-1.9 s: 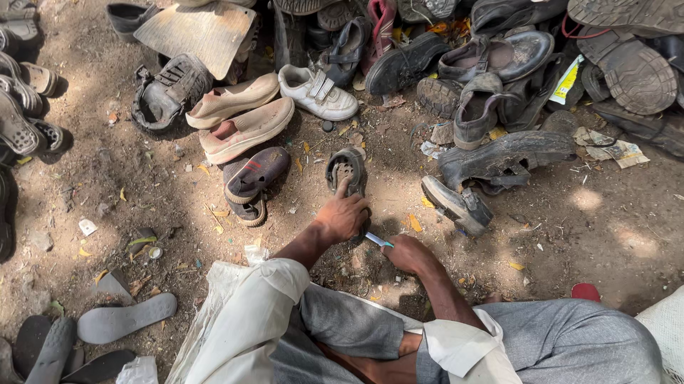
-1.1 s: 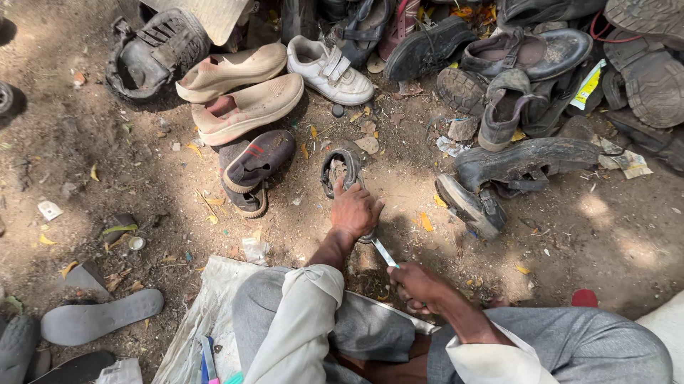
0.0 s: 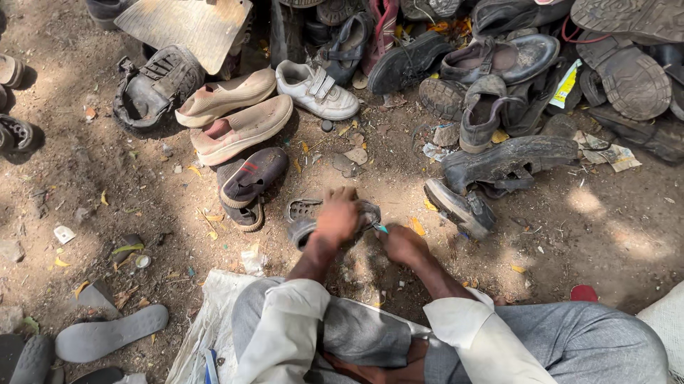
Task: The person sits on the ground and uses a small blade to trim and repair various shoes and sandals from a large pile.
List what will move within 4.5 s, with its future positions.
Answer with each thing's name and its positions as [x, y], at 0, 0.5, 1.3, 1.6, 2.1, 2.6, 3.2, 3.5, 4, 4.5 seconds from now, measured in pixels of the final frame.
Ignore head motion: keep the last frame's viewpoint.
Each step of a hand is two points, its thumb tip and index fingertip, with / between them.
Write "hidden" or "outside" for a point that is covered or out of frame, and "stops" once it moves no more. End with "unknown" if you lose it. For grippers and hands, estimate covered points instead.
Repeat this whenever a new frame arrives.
knife with teal handle: [381, 228] [375, 241] [388, 212] [384, 208] [387, 222] [386, 252] [408, 230] [407, 223] [440, 238] [411, 242]
worn dark sandal with grid sole: [333, 219] [337, 214] [367, 224] [367, 224] [365, 221] [363, 223] [356, 222] [356, 222] [350, 212] [188, 98]
left hand: [369, 216]/[361, 203] [372, 204]/[364, 197] [366, 193]/[354, 191] [367, 198]/[356, 195] [366, 191]/[355, 193] [363, 186]/[355, 187] [203, 288]/[202, 290] [199, 298]/[178, 288] [352, 238]/[335, 228] [241, 115]/[201, 89]
right hand: [377, 231]/[387, 239] [374, 257]/[378, 265] [389, 224]/[397, 228] [386, 212]/[396, 221] [388, 228]/[395, 238] [388, 259]/[399, 270] [417, 249]/[420, 251] [419, 247]/[425, 250] [454, 252]/[457, 257] [427, 255]/[430, 259]

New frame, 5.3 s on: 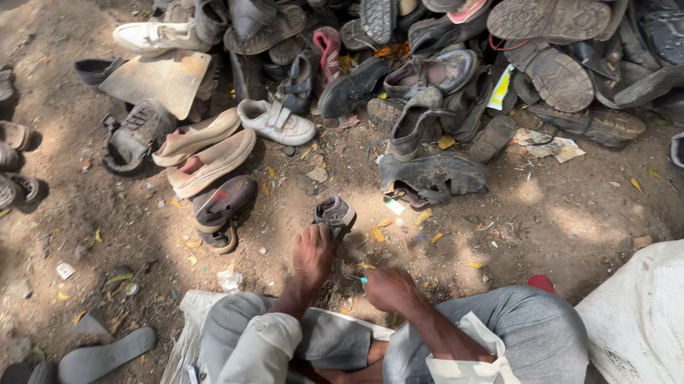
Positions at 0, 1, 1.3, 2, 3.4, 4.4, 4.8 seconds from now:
knife with teal handle: [358, 278] [360, 269] [347, 242] [340, 240] [335, 252] [331, 258] [329, 260]
small dark sneaker with pale sole: [332, 220] [320, 218] [317, 218] [312, 219] [322, 218] [316, 213] [313, 207]
left hand: [333, 243]/[323, 232] [321, 228]/[306, 221] [319, 235]/[310, 223] [313, 230]/[309, 219] [321, 225]/[314, 222] [320, 225]/[317, 218] [320, 220]/[313, 215]
right hand: [372, 284]/[375, 288] [369, 277]/[376, 279] [355, 254]/[360, 252] [351, 254]/[355, 259] [331, 246]/[328, 256] [330, 257]/[326, 267] [331, 265]/[328, 277]

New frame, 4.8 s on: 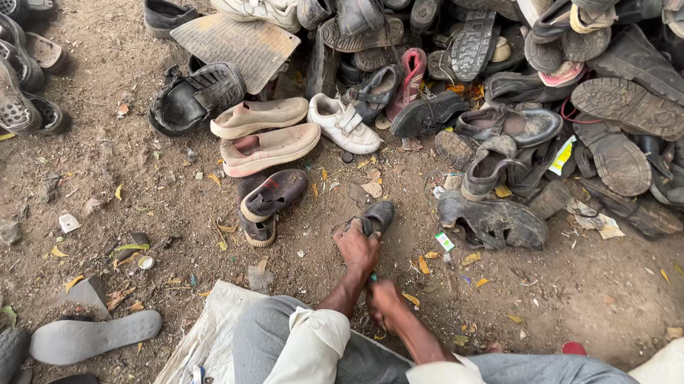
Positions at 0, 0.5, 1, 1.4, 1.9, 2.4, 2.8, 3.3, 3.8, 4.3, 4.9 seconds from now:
knife with teal handle: [372, 277] [382, 270] [379, 269] [378, 284] [371, 289] [366, 294] [366, 305] [386, 291] [381, 274] [379, 275] [372, 283]
small dark sneaker with pale sole: [369, 222] [369, 227] [368, 231] [371, 231] [368, 228] [371, 227] [367, 234] [352, 240] [354, 235] stops
left hand: [373, 235]/[367, 229] [383, 255]/[371, 230] [377, 252]/[377, 242] [377, 250]/[378, 239] [376, 247]/[377, 239] [378, 243]/[375, 231] [374, 239]/[368, 232] [379, 276]/[360, 251] [383, 254]/[373, 253] [383, 248]/[374, 247] [382, 237]/[380, 237]
right hand: [372, 283]/[368, 295] [376, 273]/[380, 286] [373, 276]/[370, 285] [379, 296]/[382, 312] [370, 299]/[369, 312] [362, 305]/[363, 316] [360, 314]/[357, 326] [387, 301]/[388, 314] [379, 284]/[375, 301] [374, 286]/[372, 296] [365, 295]/[363, 307]

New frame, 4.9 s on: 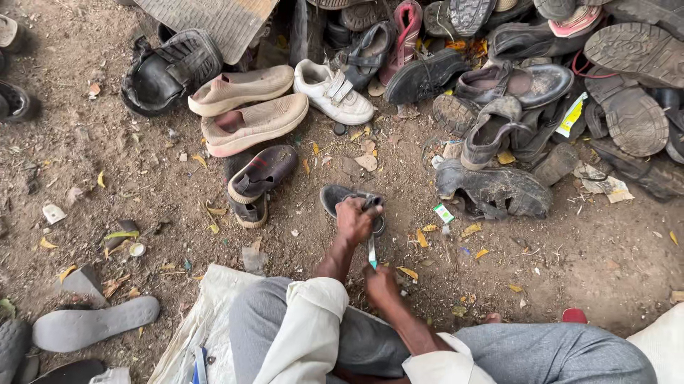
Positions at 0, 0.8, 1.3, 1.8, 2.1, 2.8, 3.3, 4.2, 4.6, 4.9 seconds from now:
knife with teal handle: [372, 253] [395, 238] [386, 229] [381, 237] [381, 244] [373, 259] [376, 250] [374, 234] [375, 257] [374, 249]
small dark sneaker with pale sole: [352, 206] [366, 223] [363, 218] [364, 214] [363, 215] [362, 215] [368, 216] [357, 211] [358, 205] [361, 205]
left hand: [381, 207]/[379, 207] [385, 233]/[377, 223] [380, 218]/[371, 220] [379, 214]/[374, 210] [379, 215]/[374, 212] [377, 210]/[369, 206] [373, 243]/[362, 230] [365, 223]/[361, 227] [367, 220]/[362, 226] [375, 223]/[368, 227]
right hand: [366, 265]/[364, 277] [393, 244]/[399, 259] [383, 235]/[383, 250] [375, 241]/[380, 253] [377, 254]/[381, 267] [369, 273]/[372, 282] [377, 261]/[381, 275] [377, 245]/[377, 253] [383, 273]/[383, 283] [376, 259]/[375, 263]

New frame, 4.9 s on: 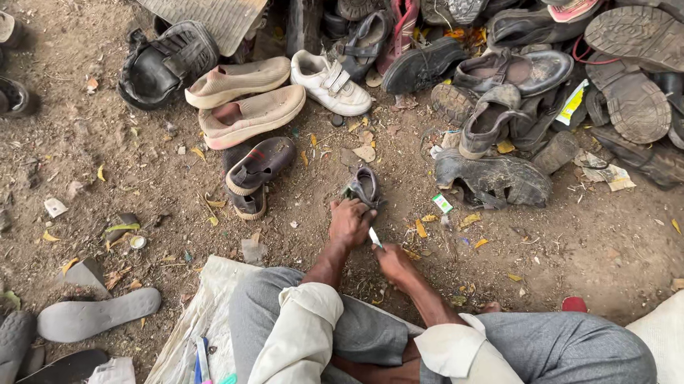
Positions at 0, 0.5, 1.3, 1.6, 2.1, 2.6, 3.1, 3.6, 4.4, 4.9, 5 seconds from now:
knife with teal handle: [375, 238] [372, 244] [364, 267] [385, 241] [390, 228] [386, 225] [387, 229] [381, 236] [371, 232] [374, 230] [375, 227]
small dark sneaker with pale sole: [361, 195] [357, 192] [355, 197] [352, 199] [339, 204] [334, 207] [330, 212] [331, 211] [331, 206] [326, 213] [326, 214]
left hand: [375, 213]/[368, 217] [373, 208]/[368, 212] [365, 201]/[367, 208] [372, 205]/[362, 204] [376, 223]/[374, 196] [375, 211]/[373, 208] [373, 204]/[367, 202] [373, 200]/[368, 198] [378, 193]/[368, 195] [381, 203]/[364, 198] [377, 199]/[359, 196]
right hand: [377, 248]/[376, 252] [370, 250]/[371, 264] [363, 278]/[359, 287] [381, 250]/[383, 260] [392, 237]/[399, 246] [389, 237]/[397, 240] [392, 244]/[392, 232] [382, 251]/[382, 258] [368, 236]/[370, 255] [373, 236]/[374, 242] [374, 236]/[378, 242]

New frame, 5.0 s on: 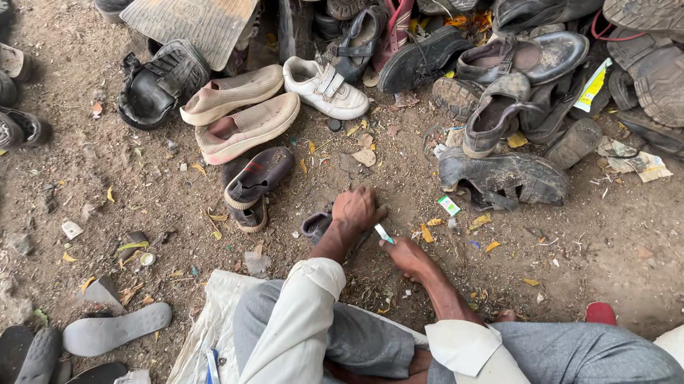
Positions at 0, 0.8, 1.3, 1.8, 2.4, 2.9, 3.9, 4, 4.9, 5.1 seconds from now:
knife with teal handle: [384, 234] [373, 259] [376, 255] [382, 225] [394, 223] [392, 223] [385, 222] [379, 228] [417, 236] [439, 243]
small dark sneaker with pale sole: [333, 222] [336, 224] [353, 233] [353, 233] [355, 228] [357, 226] [356, 225] [356, 227] [354, 241] [350, 231]
left hand: [384, 206]/[365, 203] [381, 203]/[366, 197] [339, 204]/[321, 218] [278, 290]/[261, 272] [343, 247]/[343, 227] [362, 243]/[345, 219] [368, 241]/[346, 225] [369, 236]/[347, 220] [212, 292]/[203, 278] [345, 241]/[334, 230]
right hand: [383, 243]/[387, 249] [372, 272]/[379, 282] [376, 267]/[381, 277] [385, 241]/[391, 231] [413, 244]/[411, 226] [408, 236]/[410, 234] [401, 237]/[398, 234] [395, 242]/[391, 241] [428, 254]/[429, 244] [448, 258]/[449, 241]

